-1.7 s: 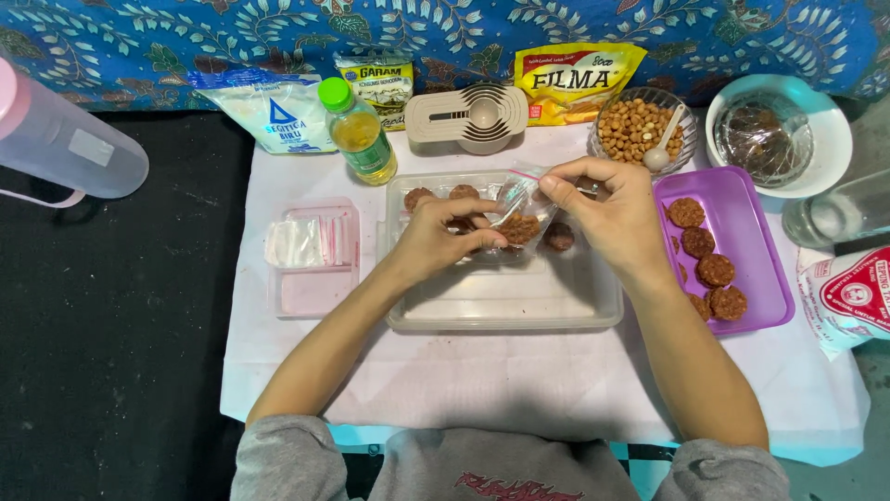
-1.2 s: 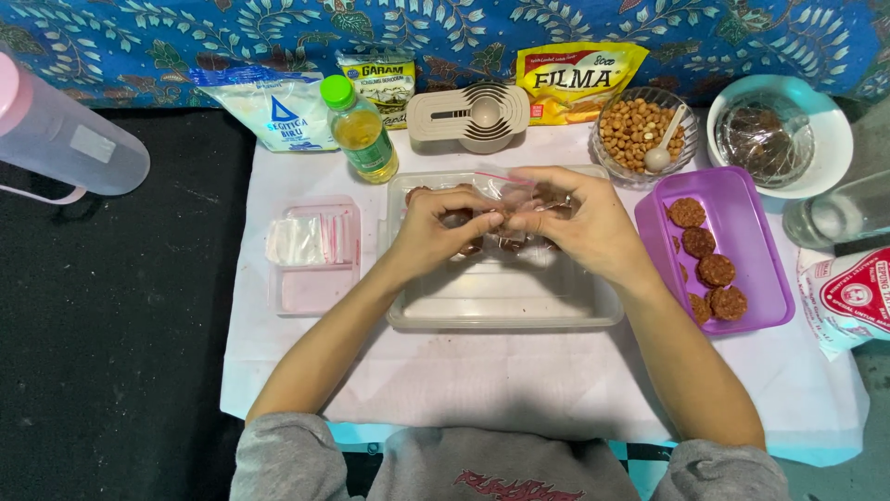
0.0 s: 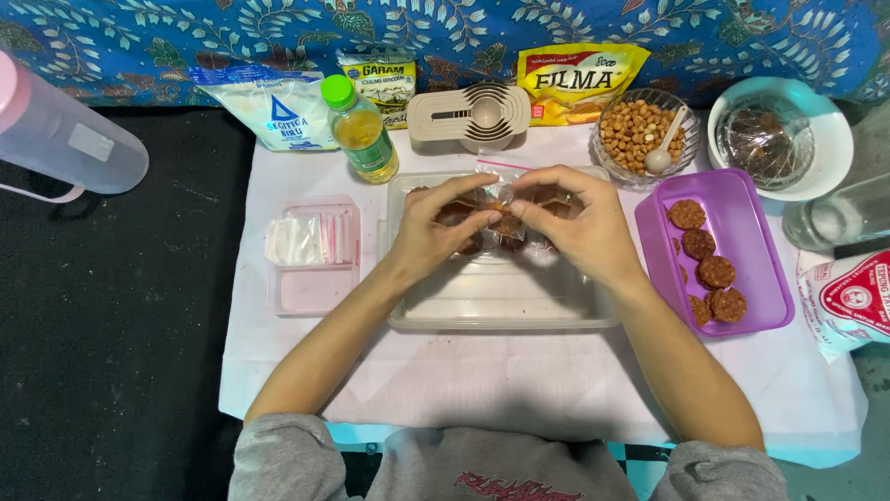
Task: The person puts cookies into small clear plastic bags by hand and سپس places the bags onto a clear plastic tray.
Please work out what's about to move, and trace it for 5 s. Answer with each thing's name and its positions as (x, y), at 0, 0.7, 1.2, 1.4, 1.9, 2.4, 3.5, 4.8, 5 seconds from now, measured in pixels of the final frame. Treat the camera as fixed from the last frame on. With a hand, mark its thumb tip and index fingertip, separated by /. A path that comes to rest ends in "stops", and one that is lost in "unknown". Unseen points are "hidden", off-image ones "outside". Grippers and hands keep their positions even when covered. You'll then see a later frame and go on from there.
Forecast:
left hand: (506, 217)/(501, 175) (501, 223)/(493, 204) (497, 220)/(486, 177) (496, 211)/(489, 176) (489, 207)/(482, 173) (477, 193)/(481, 171) (487, 210)/(477, 171) (483, 198)/(486, 179) (478, 196)/(487, 190)
right hand: (510, 207)/(513, 177) (508, 222)/(509, 186) (511, 230)/(511, 171) (517, 219)/(517, 163) (517, 220)/(516, 166) (515, 218)/(518, 168) (507, 229)/(510, 174) (505, 221)/(512, 176) (510, 221)/(514, 179)

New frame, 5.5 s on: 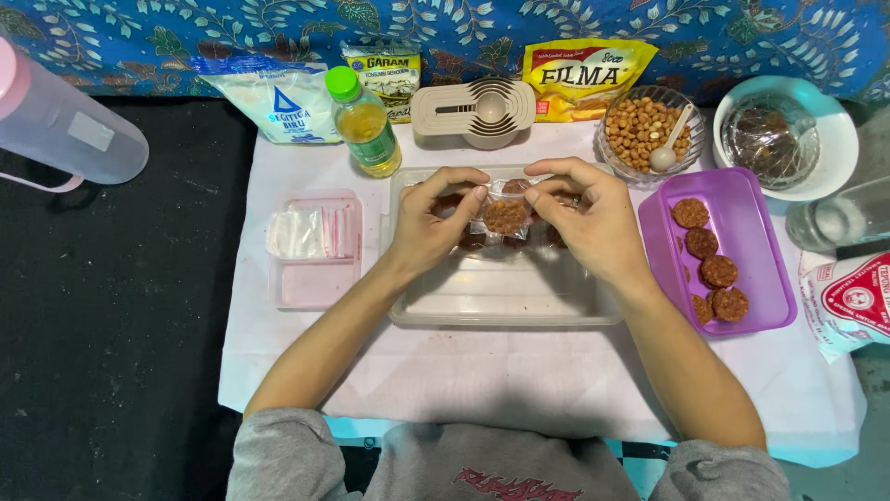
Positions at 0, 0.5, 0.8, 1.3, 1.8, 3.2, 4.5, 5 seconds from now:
round brown cookie in a small clear zip bag: (506, 216) (507, 213) (510, 213) (519, 208) (548, 201) (469, 218) (420, 237) (419, 234)
left hand: (483, 191)/(489, 179) (496, 210)/(479, 161) (499, 211)/(486, 167) (488, 193)/(477, 155) (464, 170)/(462, 146) (419, 135)/(421, 125) (427, 139)/(428, 132) (431, 144)/(433, 138)
right hand: (528, 196)/(526, 166) (524, 208)/(527, 167) (518, 216)/(524, 174) (524, 211)/(536, 177) (559, 199)/(567, 166) (476, 220)/(477, 193) (434, 251)/(422, 242) (433, 251)/(420, 243)

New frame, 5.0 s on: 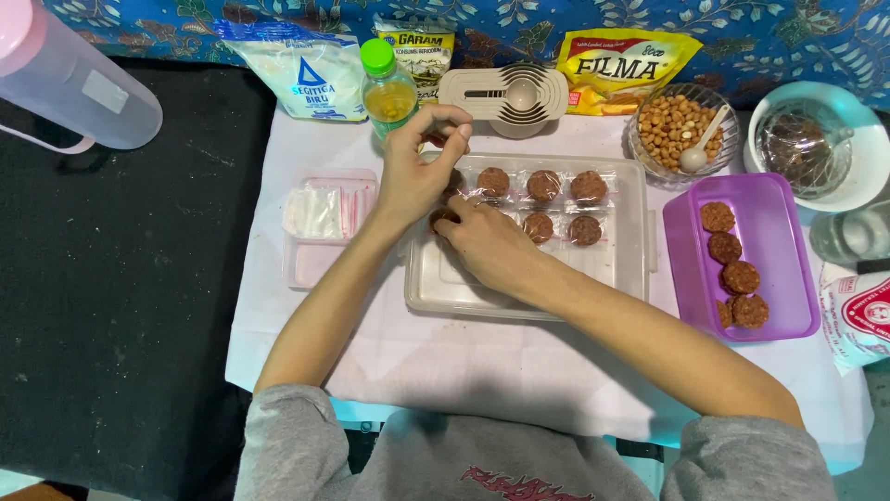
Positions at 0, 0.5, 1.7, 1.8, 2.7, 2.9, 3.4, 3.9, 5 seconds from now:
empty small clear zip bag: hidden hidden hidden hidden (321, 200) (331, 206) (446, 184) (543, 184) (536, 196)
left hand: (468, 128)/(471, 121) (474, 132)/(475, 123) (322, 195)/(339, 195) (322, 198)/(329, 193) (303, 193)/(314, 169) (330, 192)/(329, 166) (454, 171)/(445, 171) (537, 197)/(544, 136) (541, 181)/(523, 184)
right hand: (455, 239)/(442, 230) (450, 233)/(452, 228) (625, 185)/(612, 134) (633, 182)/(623, 130) (662, 192)/(654, 129) (661, 194)/(649, 131) (579, 207)/(564, 159) (560, 153)/(555, 153) (544, 193)/(547, 195)

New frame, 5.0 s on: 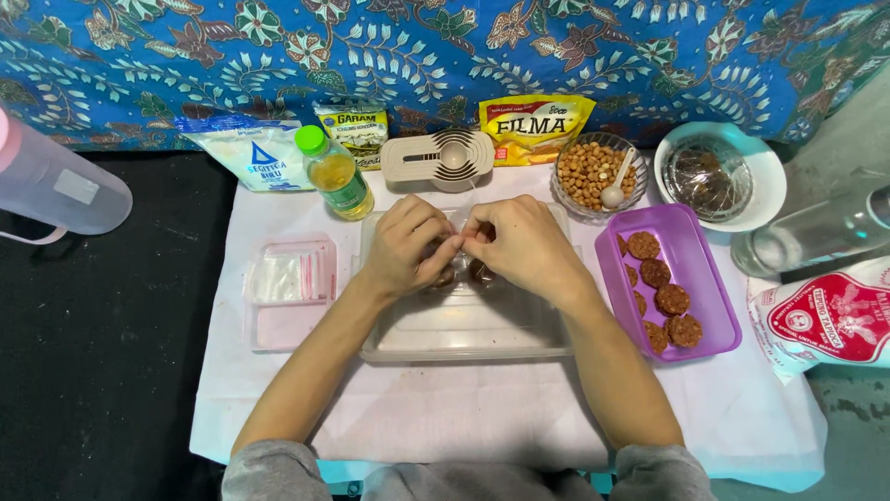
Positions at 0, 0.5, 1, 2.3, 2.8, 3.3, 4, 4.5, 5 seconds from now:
empty small clear zip bag: (460, 248) (462, 250) (456, 243) (454, 247) (456, 238) (467, 230) (461, 233) (460, 230) (453, 230)
left hand: (462, 235)/(450, 238) (455, 228)/(448, 234) (451, 227)/(443, 239) (449, 228)/(458, 209) (450, 223)/(449, 208) (460, 210)/(464, 194) (457, 208)/(462, 198) (456, 208)/(462, 199) (450, 204)/(454, 199)
right hand: (466, 245)/(470, 246) (461, 235)/(472, 241) (457, 226)/(461, 229) (469, 249)/(475, 248) (473, 229)/(467, 207) (479, 213)/(466, 208) (475, 220)/(456, 207) (470, 222)/(451, 207) (483, 231)/(471, 239)

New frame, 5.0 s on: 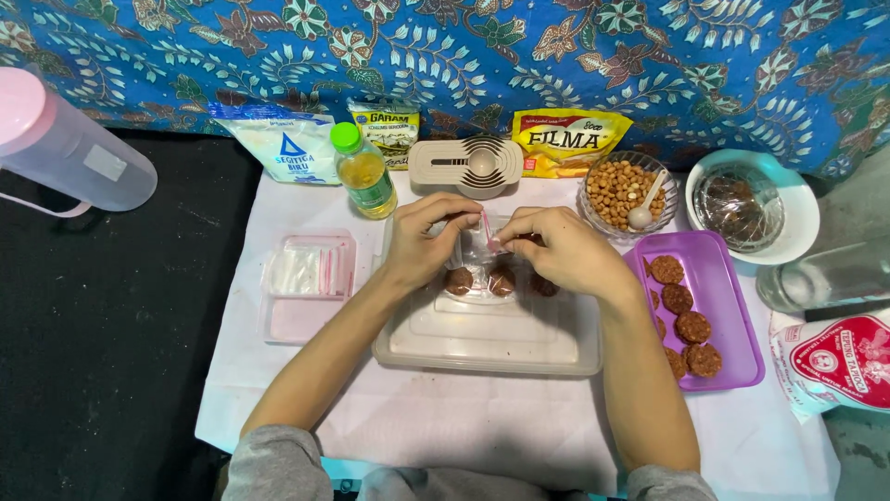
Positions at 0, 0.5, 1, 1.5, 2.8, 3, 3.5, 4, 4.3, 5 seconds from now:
left hand: (478, 214)/(482, 210) (481, 216)/(488, 212) (488, 223)/(494, 216) (488, 223)/(495, 210) (488, 225)/(494, 216) (487, 226)/(492, 218) (478, 216)/(483, 210) (491, 229)/(494, 223) (488, 224)/(496, 216) (475, 213)/(482, 206)
right hand: (508, 244)/(495, 250) (524, 247)/(497, 256) (519, 232)/(489, 225) (522, 231)/(486, 219) (507, 237)/(487, 221) (499, 244)/(481, 222) (501, 248)/(491, 247) (501, 242)/(491, 238) (499, 239)/(483, 227) (492, 242)/(475, 215)

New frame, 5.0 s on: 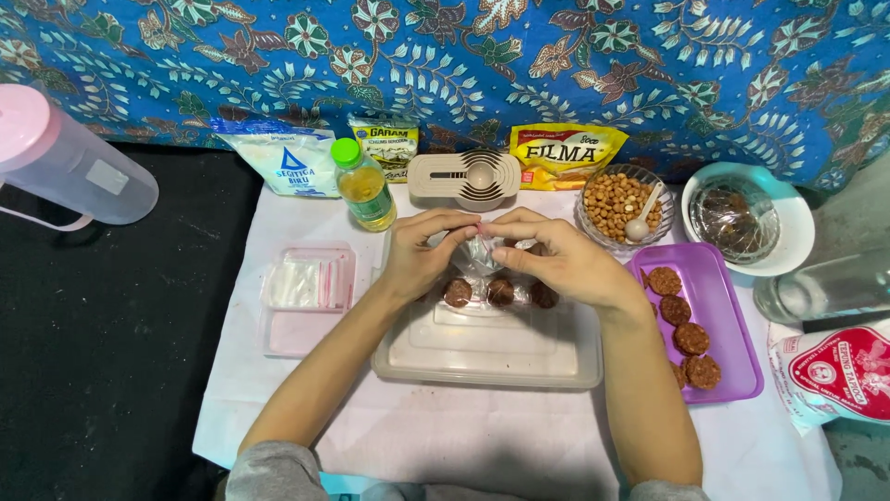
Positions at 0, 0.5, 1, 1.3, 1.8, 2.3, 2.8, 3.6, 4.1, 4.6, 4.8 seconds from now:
empty small clear zip bag: (478, 253) (484, 265) (491, 272) (491, 269) (498, 270) (496, 267) (500, 275) (507, 269) (511, 269) (518, 262) (516, 261)
left hand: (475, 227)/(482, 221) (482, 236)/(487, 232) (488, 242)/(493, 243) (488, 247)/(491, 245) (492, 250)/(494, 253) (489, 246)/(493, 252) (495, 256)/(497, 253) (494, 260)/(494, 264) (493, 268)/(493, 261) (492, 264)/(495, 259) (490, 261)/(494, 259)
right hand: (492, 256)/(475, 229) (494, 251)/(478, 236) (498, 246)/(490, 238) (499, 248)/(489, 241) (497, 244)/(495, 243) (501, 247)/(497, 244) (507, 247)/(501, 245) (521, 241)/(514, 240) (525, 242)/(518, 239) (537, 234)/(526, 234) (537, 235)/(527, 233)

